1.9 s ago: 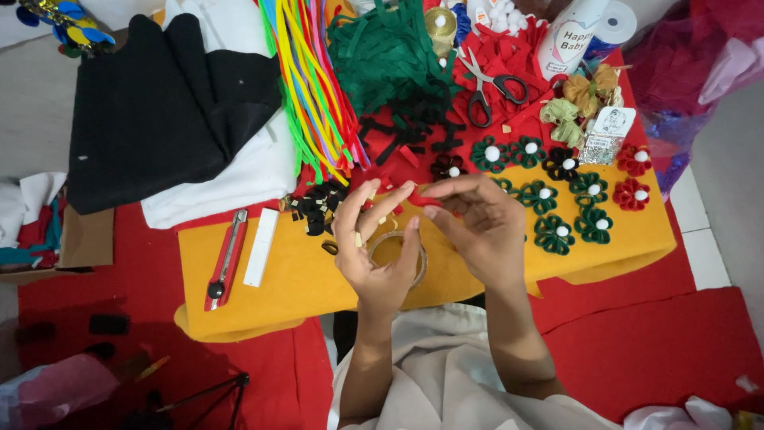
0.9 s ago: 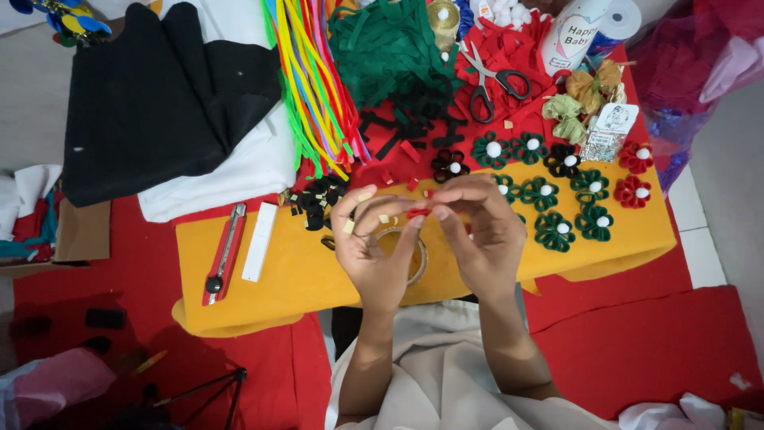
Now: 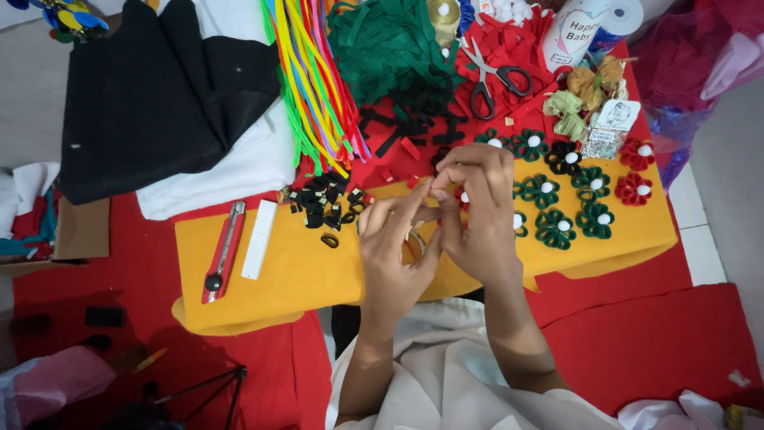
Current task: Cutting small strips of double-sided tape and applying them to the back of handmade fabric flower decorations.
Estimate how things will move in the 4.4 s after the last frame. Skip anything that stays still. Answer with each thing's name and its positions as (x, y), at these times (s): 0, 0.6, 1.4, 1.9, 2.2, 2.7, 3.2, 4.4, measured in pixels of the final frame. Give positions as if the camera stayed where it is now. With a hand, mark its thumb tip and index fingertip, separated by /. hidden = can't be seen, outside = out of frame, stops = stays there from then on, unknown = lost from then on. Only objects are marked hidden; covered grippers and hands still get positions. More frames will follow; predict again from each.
left hand: (440, 224)/(426, 182) (429, 225)/(413, 177) (426, 223)/(373, 172) (422, 224)/(374, 170) (431, 228)/(375, 171) (417, 231)/(372, 178) (414, 234)/(379, 185) (416, 235)/(373, 198)
right hand: (439, 175)/(435, 182) (418, 217)/(420, 218) (415, 217)/(406, 214) (408, 213)/(406, 217) (417, 217)/(413, 222) (442, 231)/(439, 233) (425, 232)/(424, 231) (423, 227)/(442, 209)

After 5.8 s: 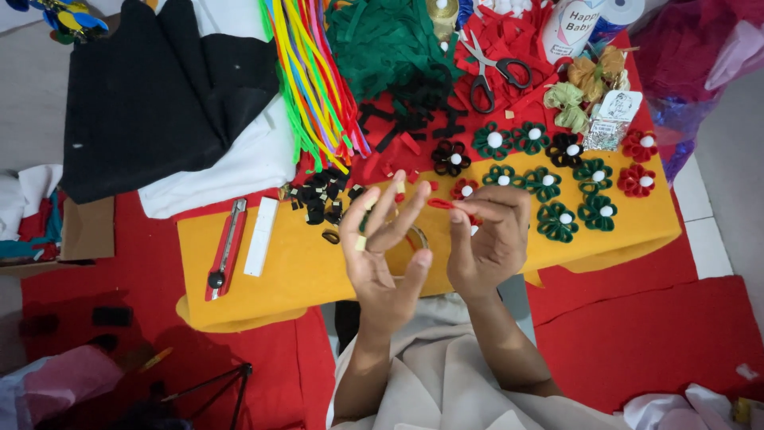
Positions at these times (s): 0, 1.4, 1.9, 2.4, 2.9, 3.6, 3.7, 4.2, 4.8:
roll of double-sided tape: (400, 251) (400, 246) (402, 254) (302, 257) stops
red ribbon petal loop: (441, 204) (457, 194) hidden hidden hidden hidden (426, 233) (422, 223) (421, 223)
red ribbon petal loop: hidden (421, 206) (421, 206) (423, 205) (410, 218) stops
left hand: (437, 249)/(379, 188) (418, 252)/(388, 195) (422, 274)/(392, 222) (337, 257)/(279, 233) (386, 236)/(377, 214) (401, 226)/(397, 211) (403, 226)/(403, 214) (410, 228)/(405, 222) (413, 232)/(406, 225)
right hand: (456, 203)/(455, 200) (441, 199)/(443, 209) (444, 200)/(447, 198) (426, 207)/(436, 202) (421, 214)/(418, 219) (421, 203)/(434, 206) (430, 228)/(439, 234) (432, 218)/(437, 229) (435, 219)/(437, 228)

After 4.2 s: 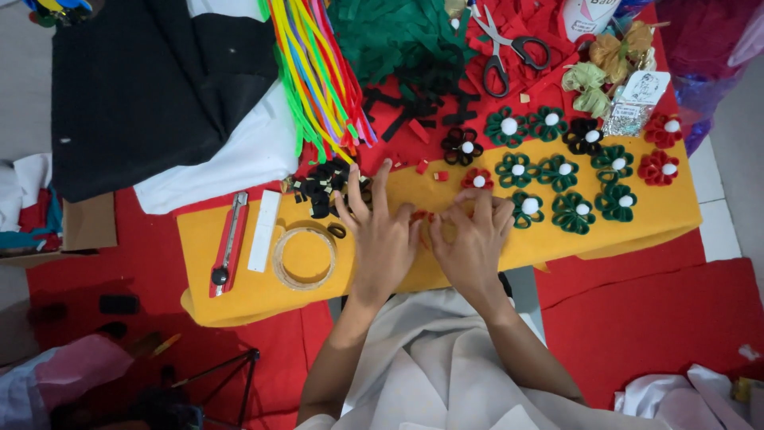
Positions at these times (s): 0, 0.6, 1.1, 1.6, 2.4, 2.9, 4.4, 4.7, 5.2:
red ribbon petal loop: (441, 176) (441, 176) (441, 176) (441, 176) (441, 177) (447, 205) (431, 216) stops
red ribbon petal loop: (421, 166) (421, 166) (421, 166) (421, 166) (421, 166) (421, 166) (421, 166) (421, 166) (436, 190)
left hand: (417, 223)/(411, 217) (420, 227)/(412, 219) (415, 226)/(419, 215) (414, 227)/(419, 219) (416, 231)/(410, 209) (426, 226)/(422, 213) (421, 228)/(423, 212) (420, 233)/(420, 208) (417, 235)/(414, 189)
right hand: (439, 212)/(445, 224) (443, 212)/(445, 222) (432, 224)/(432, 216) (431, 223)/(432, 218) (446, 181)/(445, 171) (449, 202)/(454, 206) (444, 217)/(439, 213) (452, 198)/(444, 193) (439, 189)/(439, 185)

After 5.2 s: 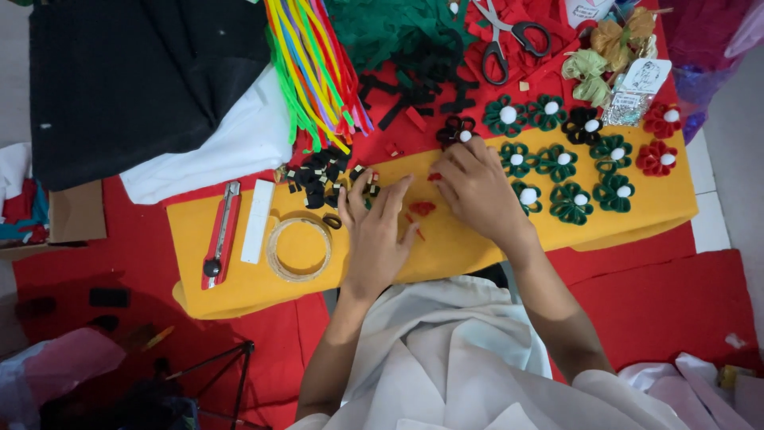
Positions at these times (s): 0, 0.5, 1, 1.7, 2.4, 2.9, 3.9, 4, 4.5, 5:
red ribbon petal loop: (434, 177) (435, 196) (433, 203) (433, 201) (432, 201) hidden hidden hidden hidden hidden
red ribbon petal loop: (393, 149) (393, 149) (393, 149) (393, 149) (393, 149) (394, 149) (410, 196) (411, 198) (410, 200) hidden
left hand: (414, 225)/(412, 178) (425, 223)/(423, 176) (428, 215)/(423, 175) (420, 218)/(421, 180) (418, 220)/(413, 183) (396, 215)/(386, 185) (408, 217)/(400, 188) (409, 218)/(403, 187) (411, 209)/(404, 182) (371, 220)/(350, 214)
right hand: (437, 178)/(437, 174) (436, 200)/(441, 195) (438, 207)/(444, 201) (439, 197)/(447, 202) (449, 189)/(454, 197) (387, 154)/(397, 143) (414, 188)/(416, 190) (419, 189)/(420, 189) (422, 195)/(426, 193) (395, 179)/(394, 173)

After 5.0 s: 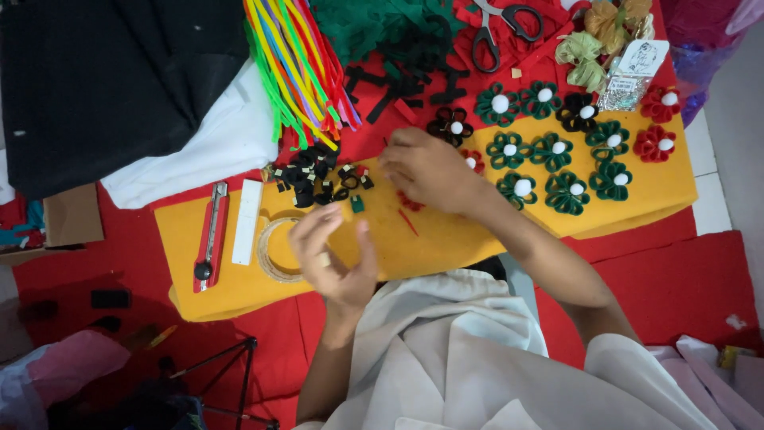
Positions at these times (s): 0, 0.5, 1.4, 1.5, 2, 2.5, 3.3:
red ribbon petal loop: (362, 171) (361, 166) (395, 180) (399, 181) (419, 189) stops
left hand: (361, 220)/(339, 215) (379, 209)/(380, 200) (402, 212)/(387, 194) (410, 216)/(392, 192) (418, 211)/(396, 190) stops
right hand: (387, 175)/(386, 168) (366, 162)/(377, 159) (417, 182)/(426, 179) (414, 185)/(425, 183) (419, 183)/(419, 182) (424, 182)/(411, 181) (442, 205)/(445, 188)

